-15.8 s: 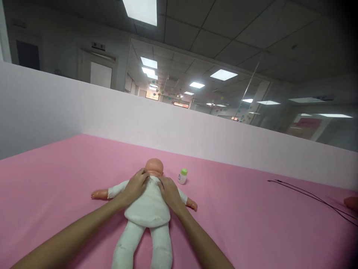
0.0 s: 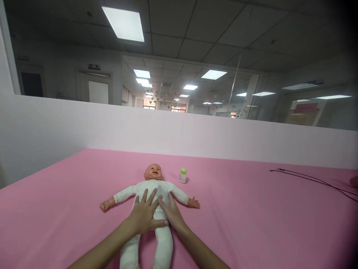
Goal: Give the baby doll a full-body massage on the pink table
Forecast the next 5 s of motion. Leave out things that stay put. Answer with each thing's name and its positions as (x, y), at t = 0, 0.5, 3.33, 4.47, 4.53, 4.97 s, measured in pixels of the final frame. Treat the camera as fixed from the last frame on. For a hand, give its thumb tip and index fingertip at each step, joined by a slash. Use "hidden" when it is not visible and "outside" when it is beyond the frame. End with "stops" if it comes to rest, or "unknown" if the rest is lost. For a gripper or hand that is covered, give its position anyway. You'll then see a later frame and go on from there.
left hand: (168, 222)/(162, 196) (180, 188)/(176, 187) (152, 159)/(150, 167) (155, 164)/(153, 167) (154, 163)/(153, 168) (154, 163)/(151, 170)
right hand: (160, 198)/(164, 189) (176, 185)/(174, 190) (160, 159)/(156, 163) (156, 163)/(154, 165) stops

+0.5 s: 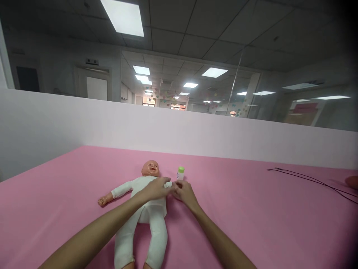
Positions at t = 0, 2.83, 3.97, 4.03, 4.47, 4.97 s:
left hand: (176, 186)/(173, 186) (150, 157)/(148, 165) (152, 161)/(151, 164) (151, 161)/(150, 165) (151, 161)/(148, 168) (151, 174)/(151, 168)
right hand: (173, 183)/(171, 188) (157, 157)/(154, 161) (154, 161)/(151, 163) (154, 161)/(151, 164) (154, 161)/(151, 164) (153, 174)/(150, 163)

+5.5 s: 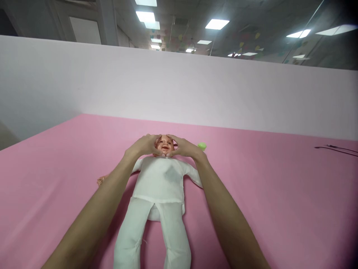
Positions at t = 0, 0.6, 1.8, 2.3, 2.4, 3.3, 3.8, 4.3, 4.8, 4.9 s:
right hand: (166, 155)/(163, 137) (166, 151)/(163, 137) (213, 198)/(210, 189) (221, 176)/(223, 175) (220, 166)/(219, 169) (199, 169)/(199, 166) (188, 186)/(177, 175) (196, 169)/(198, 169) (183, 184)/(179, 176) (187, 177)/(187, 171)

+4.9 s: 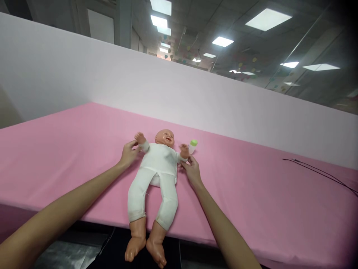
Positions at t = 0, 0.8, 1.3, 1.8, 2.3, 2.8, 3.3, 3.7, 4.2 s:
left hand: (143, 146)/(144, 144) (143, 147)/(146, 145) (144, 149)/(149, 148) (136, 143)/(132, 143) (146, 151)/(151, 149) (141, 146)/(142, 142) (138, 143)/(137, 142) (146, 150)/(150, 148) (133, 139)/(119, 128)
right hand: (181, 160)/(182, 157) (178, 163)/(179, 158) (179, 165)/(178, 159) (190, 157)/(192, 159) (181, 164)/(179, 158) (184, 160)/(186, 155) (186, 158)/(189, 158) (181, 162)/(183, 156) (195, 154)/(194, 157)

